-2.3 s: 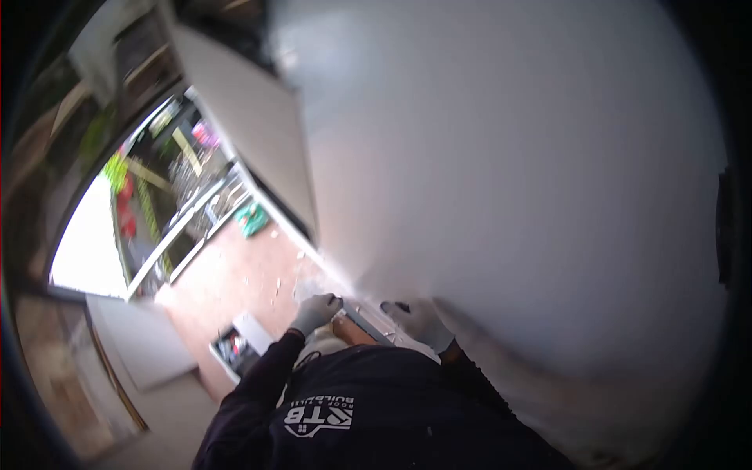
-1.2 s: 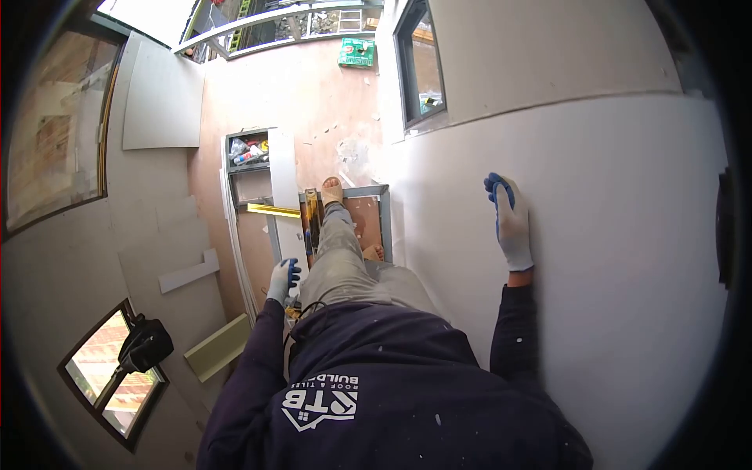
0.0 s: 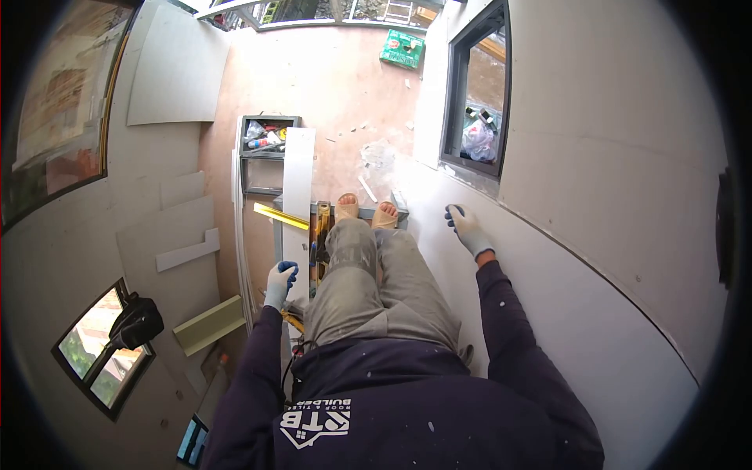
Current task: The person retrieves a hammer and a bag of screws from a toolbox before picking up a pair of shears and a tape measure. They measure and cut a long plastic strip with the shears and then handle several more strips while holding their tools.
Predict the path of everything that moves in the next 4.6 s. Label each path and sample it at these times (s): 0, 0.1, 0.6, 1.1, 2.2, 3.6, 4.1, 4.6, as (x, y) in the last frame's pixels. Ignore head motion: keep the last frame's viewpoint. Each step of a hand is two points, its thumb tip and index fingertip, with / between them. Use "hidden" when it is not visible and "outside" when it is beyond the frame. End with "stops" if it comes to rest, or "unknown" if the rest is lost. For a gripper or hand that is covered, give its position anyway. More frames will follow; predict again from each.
left hand: (294, 267)/(295, 264) (300, 267)/(297, 266) (283, 174)/(275, 174) (286, 153)/(281, 150) (322, 138)/(325, 136) (214, 121)/(223, 122) (276, 73)/(281, 74) (222, 142)/(225, 141)
right hand: (451, 207)/(447, 211) (444, 203)/(441, 211) (444, 169)/(436, 169) (415, 113)/(411, 110) (375, 25)/(381, 28) (164, 72)/(174, 78) (206, 30)/(209, 25) (165, 93)/(171, 89)

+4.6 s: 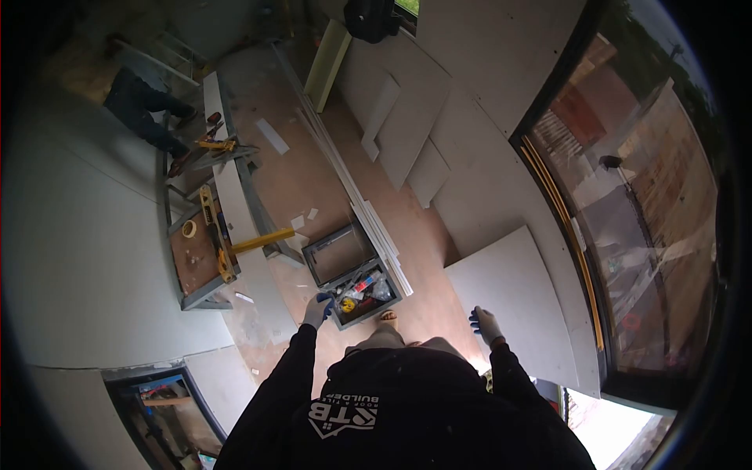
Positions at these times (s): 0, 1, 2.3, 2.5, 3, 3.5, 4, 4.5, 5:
left hand: (331, 298)/(332, 299) (337, 335)/(344, 337) (332, 372)/(335, 371) (332, 372)/(333, 368) (345, 295)/(340, 291) (362, 261)/(359, 259) (366, 267)/(366, 265) (370, 280)/(372, 277) (398, 328)/(401, 322)
right hand: (476, 308)/(471, 315) (456, 274)/(452, 281) (434, 268)/(429, 275) (423, 264)/(418, 273) (421, 224)/(419, 234) (440, 202)/(440, 212) (451, 205)/(453, 216) (456, 215)/(460, 225) (437, 200)/(439, 212)

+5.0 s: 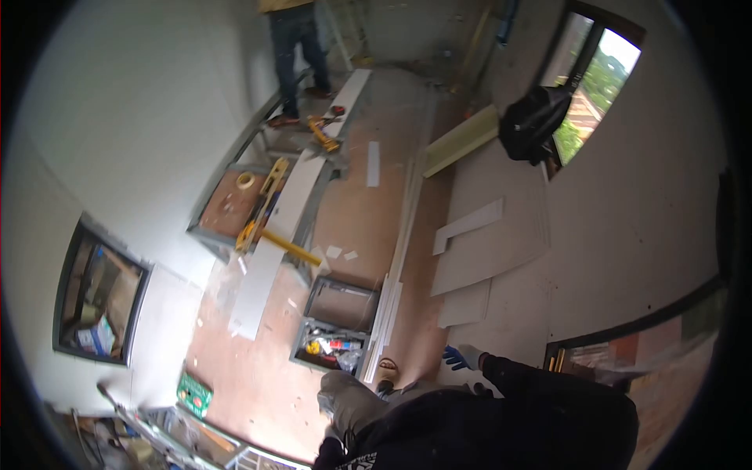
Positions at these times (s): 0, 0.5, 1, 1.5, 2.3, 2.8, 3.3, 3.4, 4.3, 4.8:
claw hammer with dark handle: hidden hidden hidden (308, 323) (313, 333) (318, 334) (326, 309) (337, 299) (365, 301) (384, 299)
thin clear plastic film strip: hidden hidden hidden hidden (296, 309) (296, 309) (319, 322) (322, 320) (348, 294) (350, 294)
left hand: (330, 406)/(336, 404) (313, 410)/(318, 414) (324, 424)/(325, 429) (329, 431)/(328, 435) (304, 359)/(293, 364) (305, 356)/(297, 364) (300, 358)/(298, 359) (299, 357)/(297, 358) (346, 299)/(350, 295) (359, 316)/(359, 309)
right hand: (450, 344)/(443, 353) (397, 374)/(408, 381) (394, 404)/(403, 401) (376, 410)/(385, 408) (329, 340)/(328, 334) (324, 337)/(328, 332) (338, 309)/(340, 303) (350, 301)/(352, 295) (377, 301)/(374, 304) (396, 301)/(388, 305)

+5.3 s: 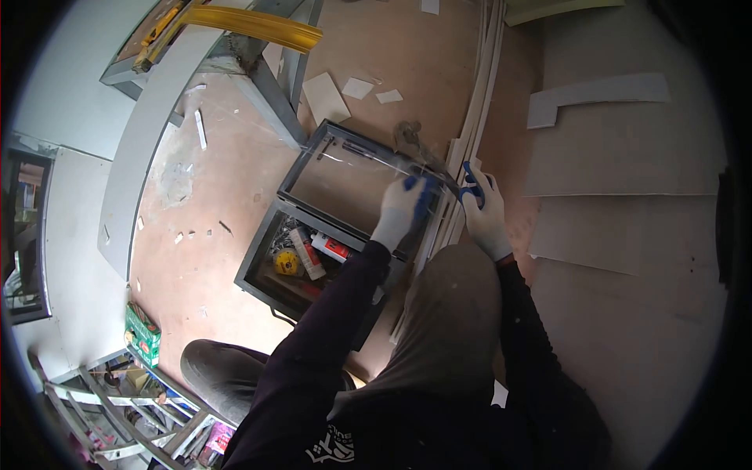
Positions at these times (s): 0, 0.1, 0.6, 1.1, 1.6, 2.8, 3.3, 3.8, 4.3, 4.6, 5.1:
claw hammer with dark handle: (435, 163) (435, 178) (446, 199) (429, 192) (435, 204) hidden hidden (510, 241) stops
thin clear plastic film strip: (394, 166) (383, 164) (331, 138) (321, 145) (360, 172) (218, 105) (172, 242) (171, 259) (171, 291) (275, 258) (246, 259)
left hand: (421, 178)/(425, 179) (378, 168)/(386, 167) (322, 143)/(328, 144) (320, 121)/(329, 118) (367, 178)/(380, 170) (194, 99)/(199, 93) (147, 230)/(153, 230) (184, 322)/(187, 314) (96, 312)/(96, 287) (283, 303)/(280, 275) (220, 284)/(224, 270)
right hand: (466, 193)/(469, 167) (464, 198)/(469, 172) (470, 227)/(479, 199) (460, 221)/(458, 201) (452, 219)/(449, 203) unknown

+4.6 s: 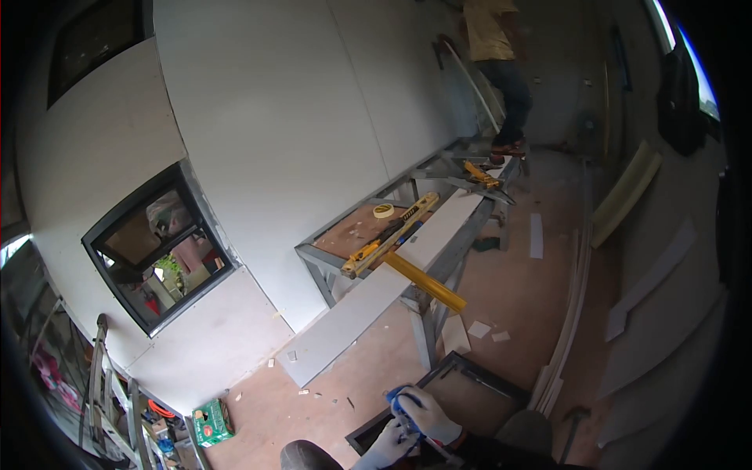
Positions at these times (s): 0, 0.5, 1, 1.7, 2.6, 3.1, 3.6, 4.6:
thin clear plastic film strip: (403, 421) (378, 421) (390, 409) (355, 415) (383, 418) (405, 405) (405, 410) (390, 409)
left hand: (412, 433)/(415, 420) (378, 413)/(384, 408) (373, 406)/(373, 394) (325, 389)/(332, 381) (386, 418)/(389, 406) (394, 417)/(398, 400) (399, 422)/(404, 417) (376, 406)/(373, 395)
right hand: (404, 397)/(397, 397) (383, 434)/(377, 422) (420, 390)/(421, 385) (383, 440)/(378, 436) (390, 434)/(388, 427) (416, 399)/(416, 395) (413, 397)/(411, 393) (406, 406)/(397, 404)

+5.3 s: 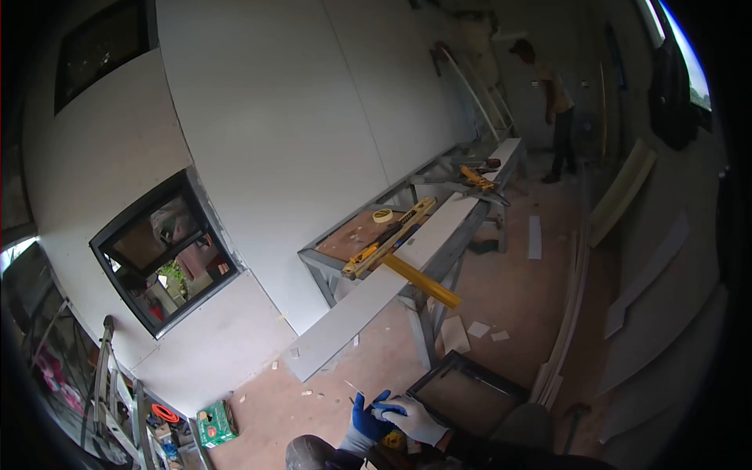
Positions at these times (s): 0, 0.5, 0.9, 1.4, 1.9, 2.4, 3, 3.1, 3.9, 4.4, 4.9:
thin clear plastic film strip: (363, 397) (386, 405) (387, 406) hidden hidden hidden hidden hidden hidden hidden outside
left hand: (363, 395)/(391, 393) (396, 414)/(399, 400) (376, 405)/(384, 401) (420, 410)/(413, 390) (399, 401)/(383, 385) (418, 410)/(405, 387) (405, 396)/(408, 375) (419, 398)/(418, 378) (396, 405)/(393, 389) (308, 433)/(325, 426) outside
right hand: (386, 415)/(381, 407) (391, 410)/(390, 404) (414, 386)/(403, 380) (419, 393)/(406, 386) (403, 406)/(394, 395) (410, 401)/(397, 390) (428, 403)/(411, 379) (413, 401)/(399, 384) (403, 406)/(402, 388) (413, 389)/(396, 396) (415, 426)/(421, 436)

